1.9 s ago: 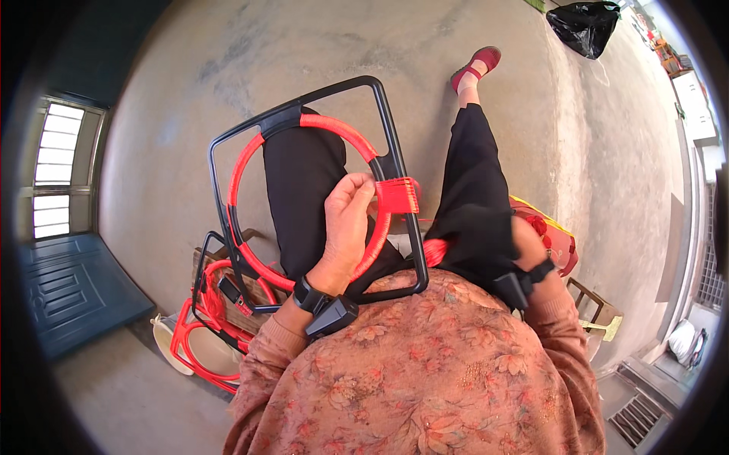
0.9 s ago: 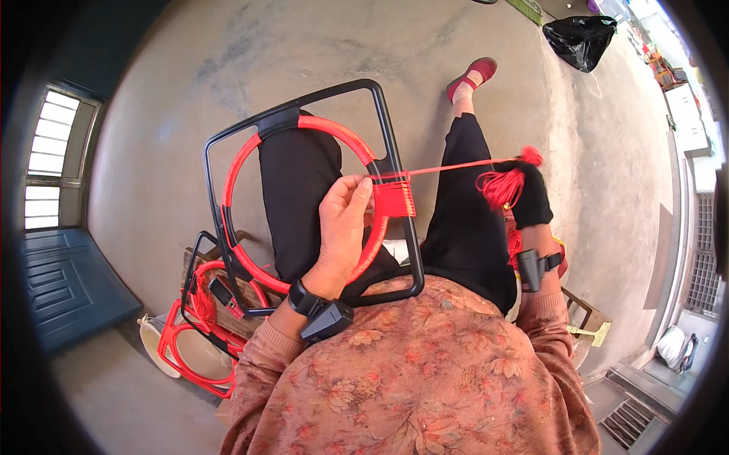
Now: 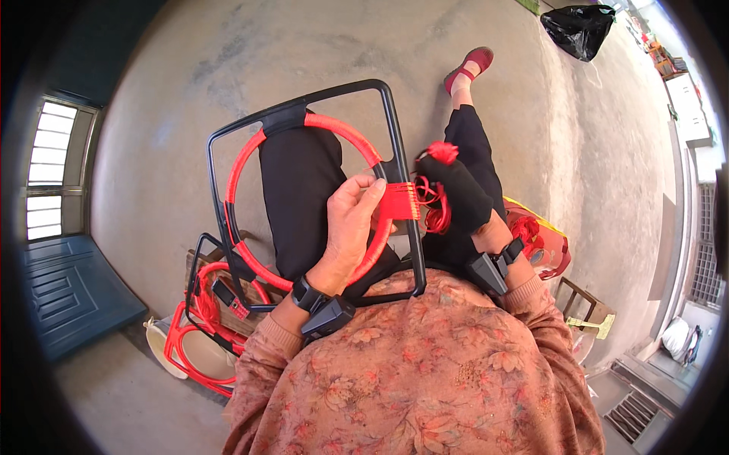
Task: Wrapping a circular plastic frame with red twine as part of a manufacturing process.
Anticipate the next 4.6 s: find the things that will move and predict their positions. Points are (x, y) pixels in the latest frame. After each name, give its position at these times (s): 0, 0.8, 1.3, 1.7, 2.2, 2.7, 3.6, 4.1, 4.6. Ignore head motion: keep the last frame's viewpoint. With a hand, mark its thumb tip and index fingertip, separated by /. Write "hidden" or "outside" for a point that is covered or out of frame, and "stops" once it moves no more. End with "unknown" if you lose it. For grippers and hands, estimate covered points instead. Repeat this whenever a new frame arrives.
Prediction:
black plastic frame with red-wrapped ring: (308, 198) (306, 204) (305, 201) (297, 199) (285, 218) (279, 230) (285, 229) (289, 224) (282, 226)
bundle of red twine: (436, 188) (432, 204) (434, 208) (442, 194) (426, 194) (469, 175) (341, 172) (317, 177) (440, 159)
left hand: (379, 181)/(384, 189) (378, 189)/(373, 187) (384, 189)/(379, 194) (374, 183)/(380, 178) (376, 202)/(371, 199) (336, 199)/(345, 205) (332, 198)/(334, 181) (355, 201)/(362, 187) (347, 198)/(354, 204)
right hand: (419, 171)/(420, 175) (415, 177)/(411, 188) (412, 188)/(411, 197) (441, 158)/(431, 166) (418, 162)/(410, 179) (455, 152)/(446, 158) (371, 183)/(355, 165) (384, 185)/(376, 175) (454, 159)/(440, 135)

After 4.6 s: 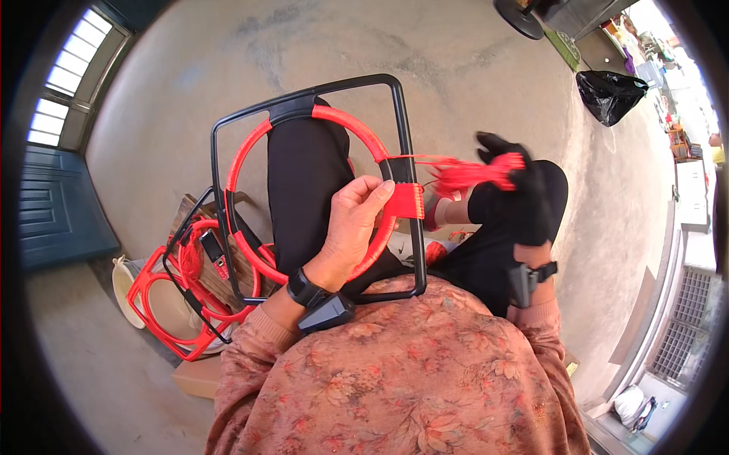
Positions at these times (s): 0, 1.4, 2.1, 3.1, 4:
bundle of red twine: (478, 173) (505, 187) (368, 173) (436, 209) (425, 134)
left hand: (385, 182)/(390, 190) (386, 181)/(389, 190) (364, 173)/(367, 163) (377, 169)/(384, 175) (378, 166)/(377, 154)
right hand: (491, 176)/(484, 151) (521, 239)/(520, 212) (430, 164)/(426, 134) (430, 200)/(420, 188) (432, 150)/(427, 131)

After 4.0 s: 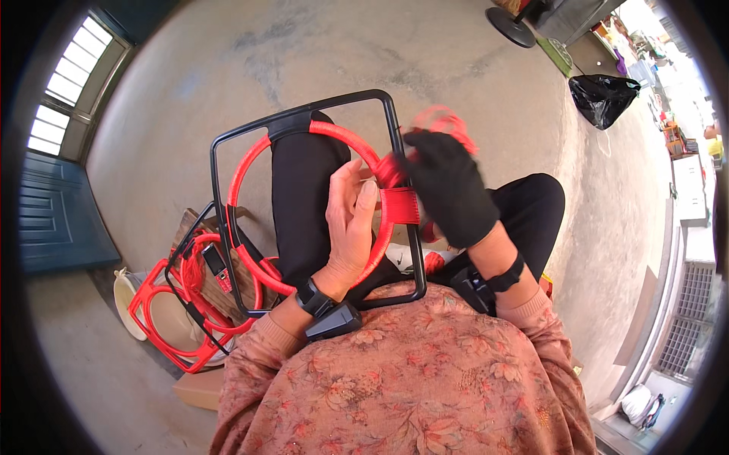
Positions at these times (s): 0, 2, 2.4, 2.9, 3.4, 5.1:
bundle of red twine: (416, 148) (565, 200) (495, 206) (359, 167) (499, 170) (450, 206)
left hand: (371, 181)/(371, 169) (380, 186)/(387, 194) (371, 188)/(381, 188) (360, 188)/(364, 179) (372, 184)/(375, 183) (387, 199)/(392, 204)
right hand: (423, 163)/(418, 145) (582, 177)/(570, 157) (509, 204)/(498, 184) (400, 185)/(405, 141) (500, 165)/(499, 154) (463, 169)/(452, 175)

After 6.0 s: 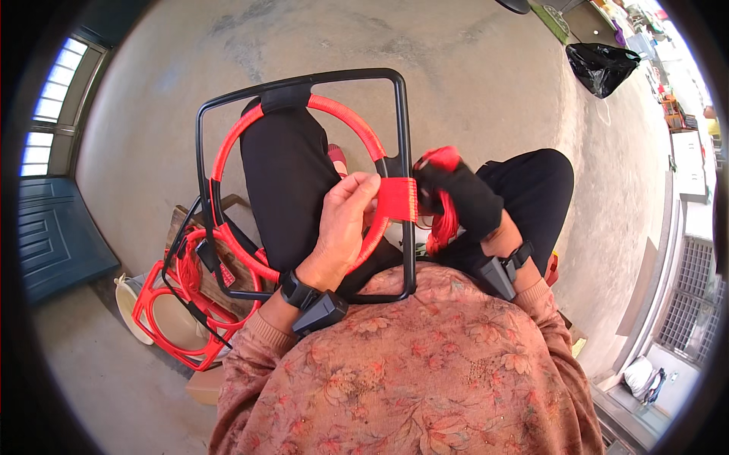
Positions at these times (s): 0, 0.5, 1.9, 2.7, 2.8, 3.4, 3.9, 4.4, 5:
bundle of red twine: (442, 196) (397, 153) (355, 152) (582, 193) (569, 191) (453, 203) (604, 205) (371, 177) (487, 171)
left hand: (373, 179)/(381, 184) (354, 163)/(367, 151) (374, 171)/(383, 168) (384, 173)/(385, 156) (382, 173)/(385, 158) (384, 176)/(386, 175) (378, 164)/(410, 177) (377, 177)/(380, 166) (364, 167)/(369, 164)
right hand: (437, 174)/(429, 177) (424, 155)/(412, 130) (404, 180)/(399, 169) (555, 135)/(551, 128) (555, 146)/(550, 138) (450, 210)/(442, 201) (627, 203)/(618, 190) (400, 177)/(406, 139) (493, 176)/(493, 155)

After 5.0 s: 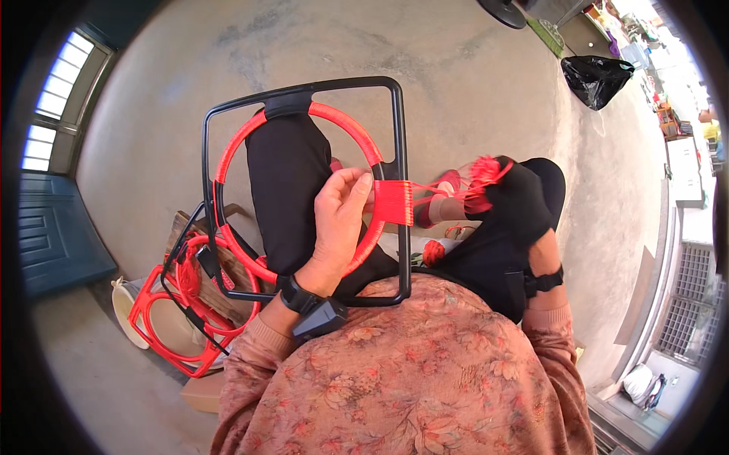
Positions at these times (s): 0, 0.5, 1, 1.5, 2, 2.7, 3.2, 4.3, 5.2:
bundle of red twine: (483, 182) (522, 182) (485, 189) (486, 188) (373, 147) (353, 165) (383, 154) (456, 187) (454, 235)
left hand: (365, 176)/(369, 174) (368, 174)/(375, 174) (370, 172)/(379, 177) (382, 173)/(391, 187) (362, 176)/(366, 167) (367, 180)/(374, 175) (368, 176)/(378, 173) (379, 178)/(383, 173) (370, 172)/(378, 173)
right hand: (488, 187)/(488, 166) (537, 175)/(531, 164) (503, 157)/(499, 171) (485, 149)/(479, 158) (424, 156)/(422, 142) (450, 151)/(442, 151) (413, 201)/(403, 197) (453, 192)/(440, 173) (490, 252)/(482, 229)

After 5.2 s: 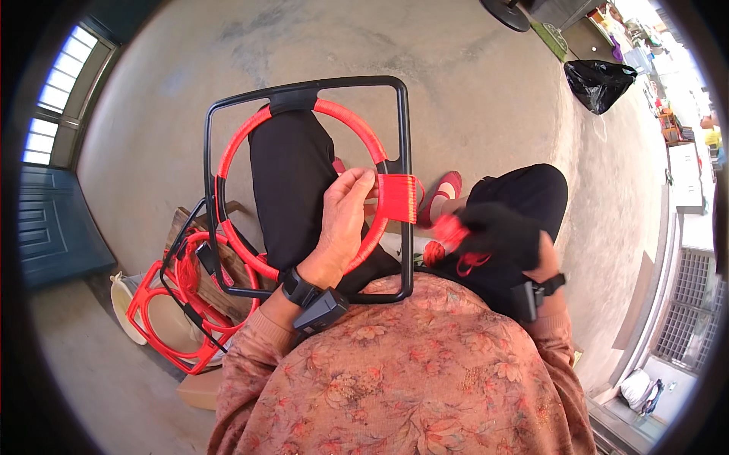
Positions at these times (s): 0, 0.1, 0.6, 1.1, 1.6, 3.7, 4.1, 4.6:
bundle of red twine: (453, 237) (409, 255) (366, 176) (468, 170) (505, 172) (430, 189) (579, 206) (496, 171)
left hand: (369, 173)/(378, 175) (370, 177)/(378, 176) (375, 195)/(368, 173) (381, 172)/(387, 173) (375, 167)/(379, 170) (376, 176)/(379, 185) (395, 179)/(410, 184) (392, 176)/(406, 180)
right hand: (490, 253)/(481, 230) (423, 257)/(410, 238) (392, 178)/(391, 139) (477, 169)/(472, 161) (502, 174)/(508, 170) (419, 170)/(413, 175) (603, 196)/(588, 189) (497, 161)/(500, 142)

